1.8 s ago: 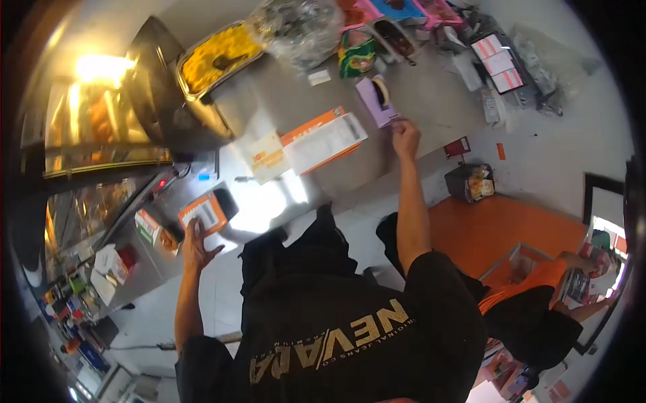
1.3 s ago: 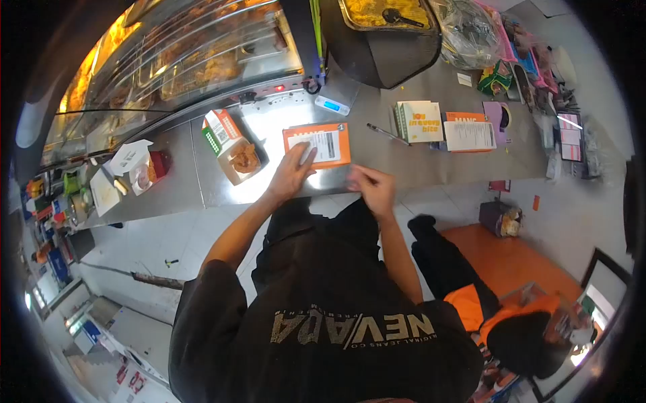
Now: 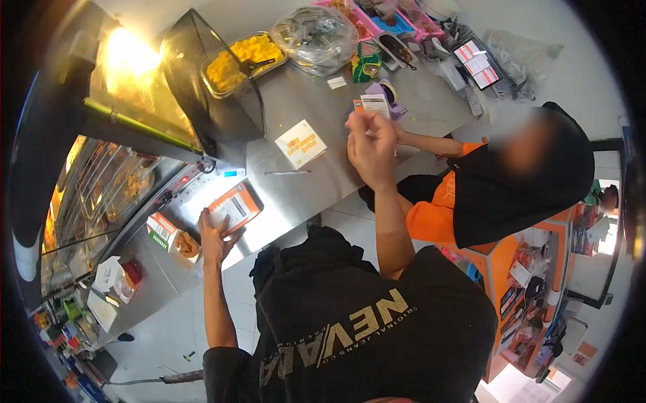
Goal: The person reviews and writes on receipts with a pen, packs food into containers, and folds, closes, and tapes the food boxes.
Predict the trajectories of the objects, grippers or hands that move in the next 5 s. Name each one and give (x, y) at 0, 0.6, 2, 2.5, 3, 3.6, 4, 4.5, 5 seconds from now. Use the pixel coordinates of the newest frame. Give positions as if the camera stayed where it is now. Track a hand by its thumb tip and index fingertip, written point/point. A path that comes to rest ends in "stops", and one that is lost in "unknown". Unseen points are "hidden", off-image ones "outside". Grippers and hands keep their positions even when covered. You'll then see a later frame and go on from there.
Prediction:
stack of two white and yellow boxes: (301, 144) (301, 144) (422, 112) (424, 88) stops
left hand: (237, 234)/(226, 220) (230, 230)/(225, 217) (240, 237)/(228, 221) (242, 235)/(228, 220) (239, 239)/(225, 222) (235, 241)/(224, 218) (226, 249)/(215, 221) (156, 242)/(151, 244) (181, 264)/(182, 265)
right hand: (352, 119)/(353, 120) (362, 116)/(371, 97) (421, 123)/(428, 87) (382, 120)/(388, 112) (391, 120)/(389, 121) (223, 206)/(225, 203) (209, 209)/(216, 196) (161, 235)/(156, 210) (169, 230)/(161, 212)

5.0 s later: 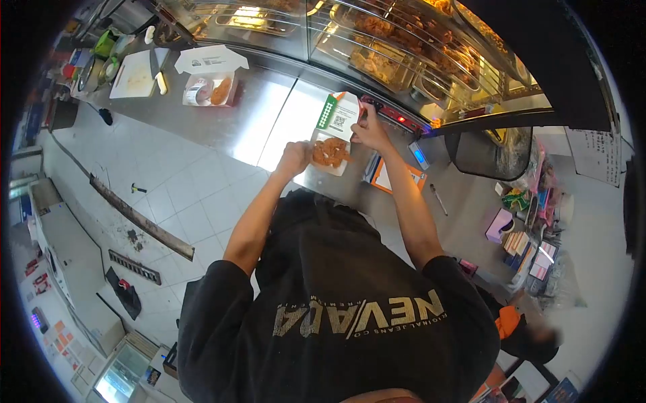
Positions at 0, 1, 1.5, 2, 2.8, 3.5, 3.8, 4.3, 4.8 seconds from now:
small white chicken box with yellow lettering: (333, 141) (335, 151) (334, 163) (329, 159) (335, 153) (334, 150) (336, 149) (327, 156) (328, 159)
left hand: (312, 154)/(308, 154) (320, 131)/(322, 114) (311, 173)/(321, 166) (301, 166)/(314, 159) (319, 152)/(308, 144) (312, 149)/(310, 154) (330, 131)/(323, 111) (297, 161)/(314, 154) (307, 167)/(321, 154)
right hand: (351, 127)/(359, 107) (359, 139)/(354, 118) (358, 176)/(351, 169) (353, 176)/(349, 167) (358, 149)/(363, 135) (353, 145)/(360, 132) (356, 144)/(364, 128) (346, 175)/(343, 166) (348, 177)/(347, 170)

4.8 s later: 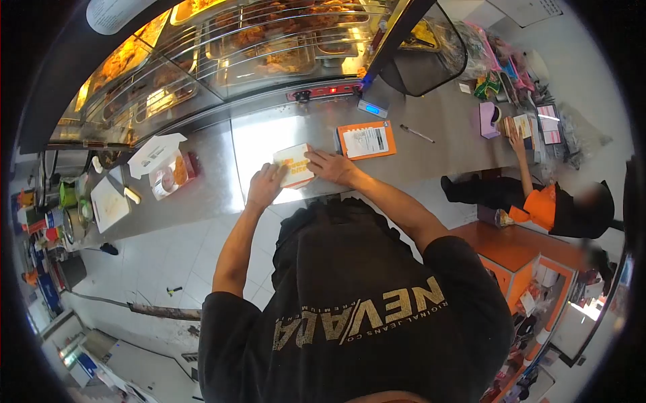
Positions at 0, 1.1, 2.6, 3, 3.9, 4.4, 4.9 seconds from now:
small white chicken box with yellow lettering: (294, 166) (296, 167) (362, 152) (362, 152) (290, 162) (286, 165) (289, 167)
left hand: (282, 184)/(286, 166) (274, 183)/(276, 168) (406, 204)/(389, 190) (403, 211)/(385, 207) (275, 194)/(256, 185) (272, 165)/(259, 150) (271, 175)/(266, 159)
right hand: (321, 169)/(315, 164) (313, 174)/(311, 170) (452, 228)/(450, 226) (451, 235)/(448, 234) (320, 174)/(317, 149) (300, 152)/(300, 137) (310, 153)/(302, 145)

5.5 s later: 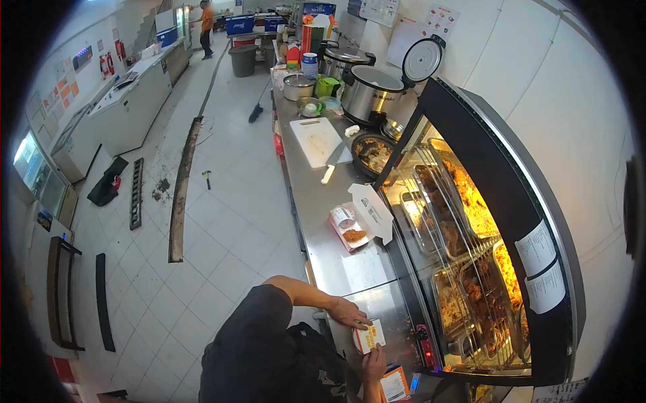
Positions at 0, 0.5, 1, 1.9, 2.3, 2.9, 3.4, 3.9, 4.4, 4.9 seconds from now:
left hand: (351, 325)/(365, 326) (357, 331)/(368, 327) (355, 335)/(369, 331) (356, 338)/(370, 332) (356, 341)/(370, 333) (354, 345)/(370, 335) (357, 344)/(371, 336) (359, 346)/(372, 339) (360, 351)/(373, 341) (354, 347)/(369, 339)

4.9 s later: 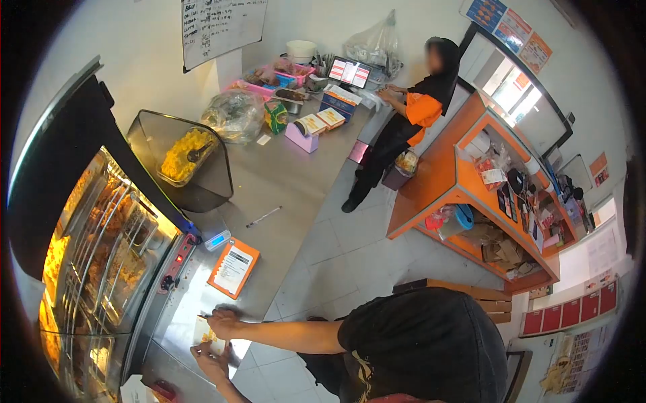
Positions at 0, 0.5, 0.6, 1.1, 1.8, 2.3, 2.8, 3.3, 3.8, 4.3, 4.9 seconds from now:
small white chicken box with yellow lettering: (210, 333) (210, 332) (212, 330) (213, 330) (256, 284) (268, 213) (290, 176) (293, 189) (277, 180) (255, 189) (255, 189)
orange and navy box with receipt: (233, 268) (233, 268) (233, 268) (233, 268) (233, 268) (233, 268) (233, 268) (233, 268) (233, 268) (233, 268) (251, 233)
left hand: (229, 348)/(210, 342) (229, 348)/(196, 335) (229, 347)/(197, 332) (233, 333)/(203, 336) (282, 274)/(246, 277) (291, 207)/(264, 202) (302, 170)/(292, 175) (307, 192)/(283, 186) (292, 212)/(264, 207) (217, 292)/(216, 302) (233, 287)/(241, 289)
right hand: (218, 328)/(212, 323) (214, 324)/(211, 317) (217, 323)/(213, 317) (286, 266)/(287, 269) (309, 132)/(310, 140) (320, 148)/(319, 150) (305, 160)/(301, 159) (313, 175)/(305, 172) (284, 172)/(282, 172) (254, 187)/(253, 174) (259, 232)/(255, 228)

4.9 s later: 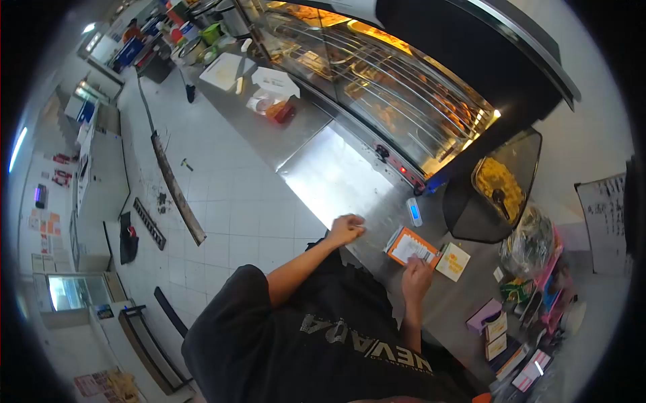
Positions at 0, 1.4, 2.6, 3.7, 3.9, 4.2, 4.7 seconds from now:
red and white chicken box with large lid: (273, 102) (312, 147) (324, 154) (283, 87) stops
white printed receipt: (261, 102) (261, 102) (312, 150) (276, 98) (266, 88) (256, 77) (250, 75)
left hand: (366, 220)/(364, 225) (292, 147)/(289, 153) (314, 165)/(323, 157) (306, 142)/(323, 120) (296, 148)/(316, 127) (288, 147)/(310, 121) (283, 149)/(307, 121)
right hand: (409, 260)/(415, 256) (335, 179)/(343, 186) (333, 184)/(338, 190) (316, 150)/(324, 146) (310, 149)/(318, 147) (307, 152)/(315, 149) (303, 150)/(310, 147)

